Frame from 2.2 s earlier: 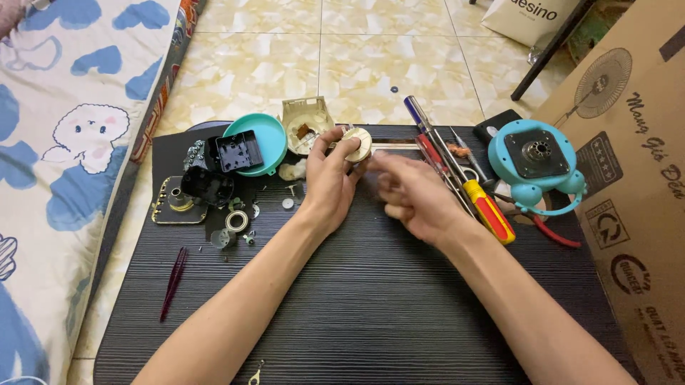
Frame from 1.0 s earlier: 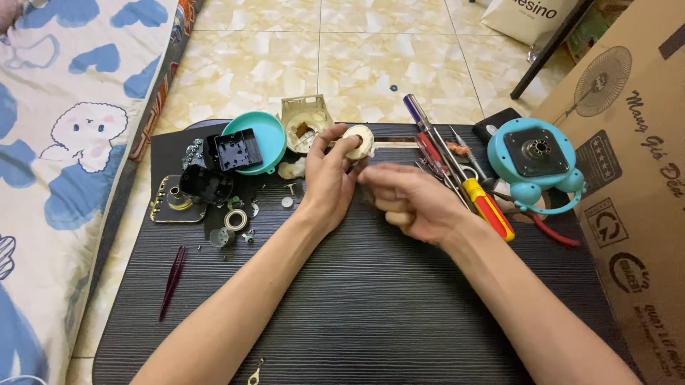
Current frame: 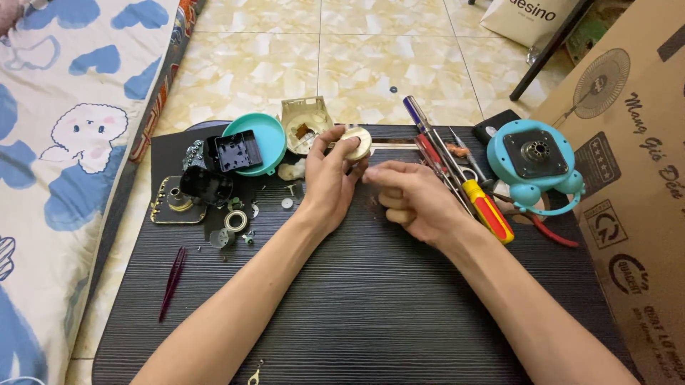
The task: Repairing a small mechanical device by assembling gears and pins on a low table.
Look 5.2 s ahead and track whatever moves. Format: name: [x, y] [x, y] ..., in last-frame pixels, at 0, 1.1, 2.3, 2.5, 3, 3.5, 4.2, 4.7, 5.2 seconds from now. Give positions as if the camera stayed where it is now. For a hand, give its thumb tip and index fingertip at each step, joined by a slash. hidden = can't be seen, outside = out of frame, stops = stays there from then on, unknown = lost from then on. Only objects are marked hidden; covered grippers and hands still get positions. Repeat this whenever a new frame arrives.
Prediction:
cream plastic ring bobbin with two metal pins: [356, 143] [359, 143] [364, 197] stops
left hand: [357, 136]/[344, 126] [358, 138]/[350, 127] [361, 194]/[362, 182] [356, 193]/[357, 186] [407, 168]/[382, 160] [360, 156]/[367, 147] [392, 153]/[389, 141] [356, 145]/[361, 138] [374, 149]/[378, 138]
right hand: [368, 173]/[367, 176] [392, 151]/[380, 155] [396, 151]/[381, 145] [419, 130]/[377, 142] [444, 128]/[376, 125] [389, 157]/[379, 150] [371, 205]/[376, 139] [385, 175]/[389, 147] [359, 175]/[365, 148]

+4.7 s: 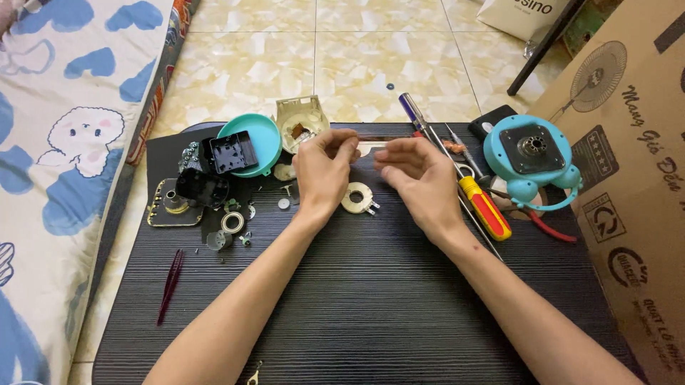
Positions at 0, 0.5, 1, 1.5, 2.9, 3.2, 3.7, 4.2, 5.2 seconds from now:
left hand: [354, 143]/[359, 136] [372, 147]/[375, 136] [367, 162]/[372, 130] [372, 150]/[369, 141] [369, 152]/[370, 140] [369, 163]/[374, 155] [373, 143]/[376, 140] [370, 167]/[375, 159] [369, 156]/[372, 149]
right hand: [383, 172]/[387, 145] [357, 173]/[362, 146] [383, 150]/[374, 147] [376, 153]/[372, 142] [381, 167]/[380, 145] [384, 155]/[382, 147] [374, 168]/[371, 159] [392, 150]/[386, 145] [379, 165]/[374, 157]

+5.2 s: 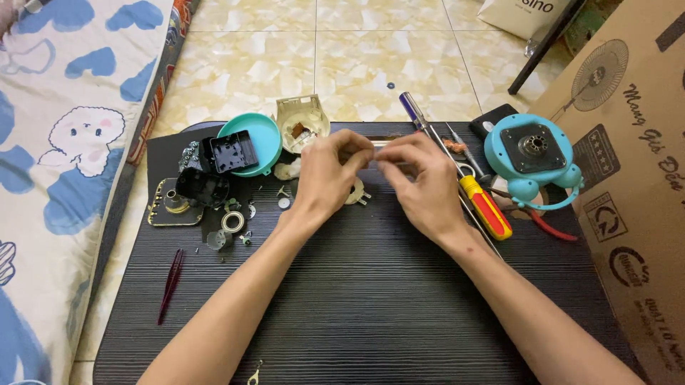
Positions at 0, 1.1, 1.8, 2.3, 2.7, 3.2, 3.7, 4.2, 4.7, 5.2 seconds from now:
left hand: [369, 155]/[373, 149] [365, 138]/[370, 130] [366, 160]/[368, 150] [369, 152]/[375, 141] [372, 168]/[376, 151] [364, 150]/[374, 146] [374, 155]/[374, 145] [364, 148]/[369, 139] [380, 162]/[375, 158] [379, 155]/[374, 141]
right hand: [380, 165]/[375, 156] [389, 157]/[383, 146] [382, 148]/[375, 149] [369, 172]/[363, 169] [382, 154]/[374, 157] [375, 165]/[370, 167] [377, 165]/[368, 163] [389, 170]/[384, 160] [396, 153]/[398, 153] [401, 160]/[390, 122]

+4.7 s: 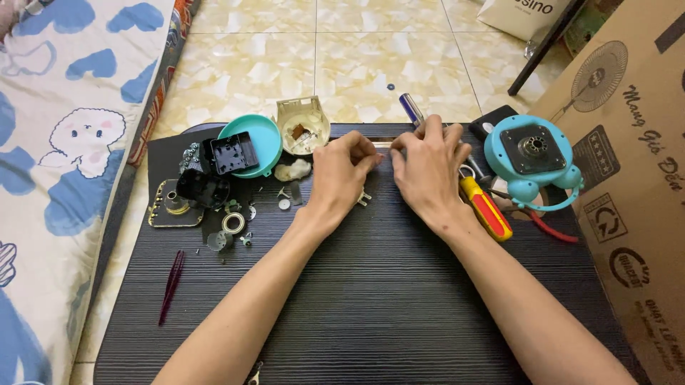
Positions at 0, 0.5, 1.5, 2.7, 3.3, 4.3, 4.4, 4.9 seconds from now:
left hand: [379, 162]/[374, 158] [378, 155]/[373, 141] [380, 171]/[381, 160] [369, 160]/[371, 153] [370, 155]/[372, 149] [383, 160]/[381, 150] [377, 151]/[377, 144] [380, 148]/[379, 139]
right hand: [395, 154]/[397, 153] [400, 160]/[389, 123] [388, 156]/[378, 158] [379, 174]/[374, 173] [375, 173]/[371, 175] [381, 165]/[376, 168] [370, 179]/[369, 179] [384, 163]/[381, 163]

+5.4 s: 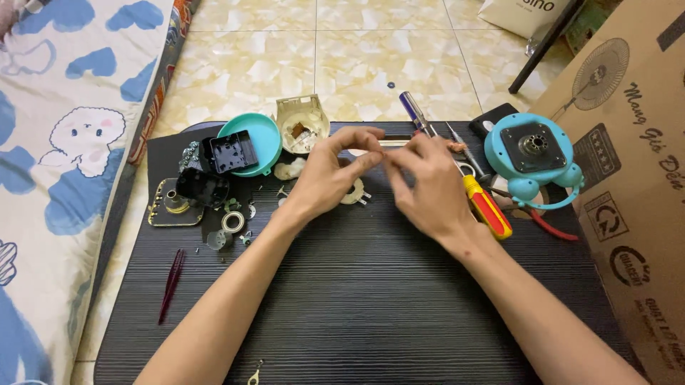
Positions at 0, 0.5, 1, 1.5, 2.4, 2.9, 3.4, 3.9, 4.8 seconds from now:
cream plastic ring bobbin with two metal pins: [352, 191] [352, 191] [352, 191] [354, 190] [371, 155] [368, 153] [368, 153] [374, 153] [377, 160]
silver curved-tip tweezers: hidden hidden [430, 185] [430, 185] hidden hidden [430, 188] [423, 155] [435, 151]
left hand: [385, 154]/[385, 148] [383, 166]/[387, 152] [365, 158]/[375, 150] [368, 205]/[355, 168] [382, 181]/[372, 125] [385, 175]/[365, 131] [382, 169]/[363, 130] [379, 162]/[374, 144] [380, 170]/[383, 151]
right hand: [388, 161]/[384, 164] [396, 163]/[390, 160] [458, 148]/[455, 142] [446, 151]/[452, 143] [385, 163]/[379, 146] [414, 189]/[414, 179] [429, 206]/[427, 186] [414, 162]/[411, 144] [422, 150]/[431, 144]

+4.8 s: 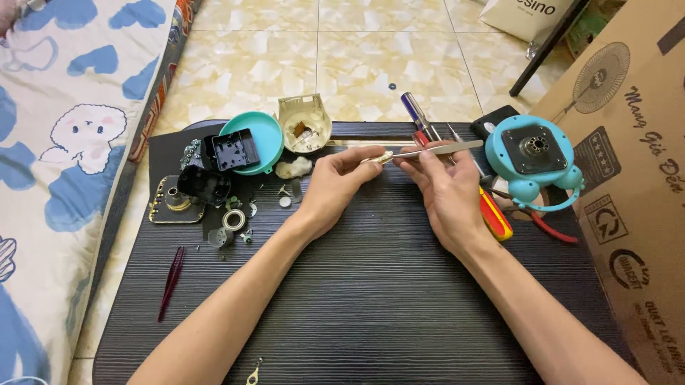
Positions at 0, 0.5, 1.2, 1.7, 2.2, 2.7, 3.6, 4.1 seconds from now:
cream plastic ring bobbin with two metal pins: [379, 158] [380, 157] [379, 156] [379, 156] [376, 156] [370, 165] [359, 154] [357, 148]
left hand: [381, 169]/[384, 150] [376, 167]/[383, 149] [378, 166]/[383, 148] [380, 165]/[383, 147] [387, 167]/[370, 135] [391, 181]/[377, 147] [361, 144]/[358, 133] [356, 143]/[353, 129]

